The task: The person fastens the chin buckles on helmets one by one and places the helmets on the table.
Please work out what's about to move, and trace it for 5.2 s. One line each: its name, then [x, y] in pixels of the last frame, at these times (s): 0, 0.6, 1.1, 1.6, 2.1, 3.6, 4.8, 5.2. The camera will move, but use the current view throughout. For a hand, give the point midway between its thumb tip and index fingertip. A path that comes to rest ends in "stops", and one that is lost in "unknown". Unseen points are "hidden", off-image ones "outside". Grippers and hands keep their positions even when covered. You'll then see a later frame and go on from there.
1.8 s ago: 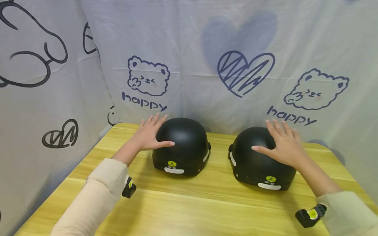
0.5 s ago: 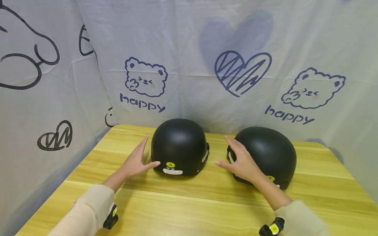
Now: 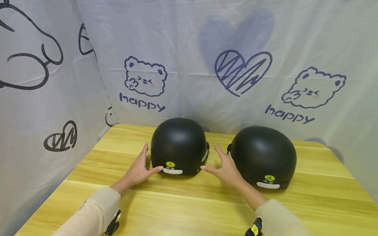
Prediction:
black helmet: [179, 147] [179, 147] [179, 147] [179, 147] [179, 147] [181, 145] [179, 131] [179, 128]
left hand: [155, 152] [156, 151] [159, 152] [158, 154] [159, 154] [157, 152] [152, 139] [150, 132]
right hand: [206, 153] [201, 157] [199, 158] [199, 158] [198, 159] [202, 157] [203, 139] [204, 134]

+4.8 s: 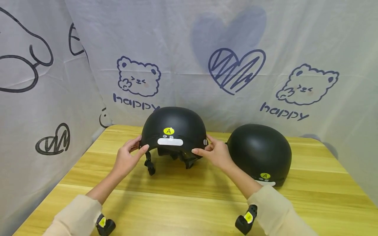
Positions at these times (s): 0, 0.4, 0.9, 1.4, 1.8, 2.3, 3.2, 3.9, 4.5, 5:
black helmet: [174, 131] [173, 128] [174, 127] [174, 126] [174, 124] [174, 128] [176, 139] [176, 140] stops
left hand: [146, 139] [144, 133] [145, 129] [147, 124] [146, 124] [144, 124] [145, 132] [146, 135] [149, 149] [151, 155]
right hand: [198, 139] [198, 134] [198, 127] [202, 123] [201, 129] [197, 132] [200, 130] [200, 128] stops

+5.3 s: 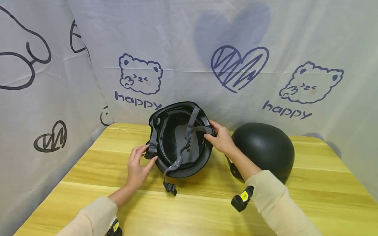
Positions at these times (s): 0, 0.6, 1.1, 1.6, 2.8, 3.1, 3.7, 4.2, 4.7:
left hand: [153, 150] [150, 143] [147, 135] [150, 127] [164, 130] [162, 131] [157, 134] [159, 135] [161, 133]
right hand: [206, 126] [210, 129] [209, 131] [208, 132] [205, 130] [203, 127] [183, 140] [164, 156] [157, 158]

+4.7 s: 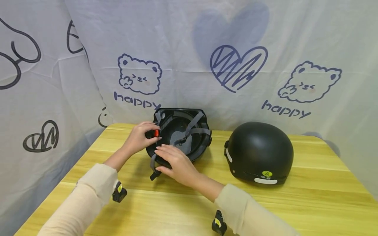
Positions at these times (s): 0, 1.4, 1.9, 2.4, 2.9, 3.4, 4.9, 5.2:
left hand: [160, 133] [162, 134] [162, 136] [163, 136] [164, 135] [165, 133] [171, 136] [172, 137]
right hand: [156, 158] [157, 174] [160, 173] [163, 171] [162, 170] [168, 147] [180, 136] [183, 134]

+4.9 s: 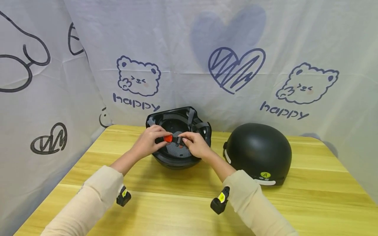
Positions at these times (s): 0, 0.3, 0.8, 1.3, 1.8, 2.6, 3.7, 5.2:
right hand: [179, 138] [182, 135] [181, 136] [177, 149] [173, 153] [178, 137] [181, 138] [181, 141]

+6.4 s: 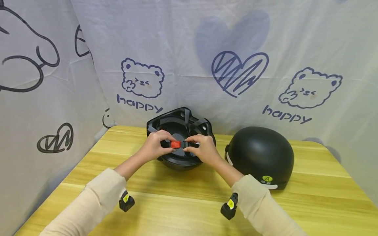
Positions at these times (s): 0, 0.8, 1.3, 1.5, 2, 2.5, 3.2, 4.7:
left hand: [175, 144] [177, 146] [176, 144] [173, 139] [164, 131] [159, 121] [162, 118] [156, 120]
right hand: [183, 144] [181, 146] [181, 145] [184, 142] [192, 131] [200, 125] [202, 121] [198, 128]

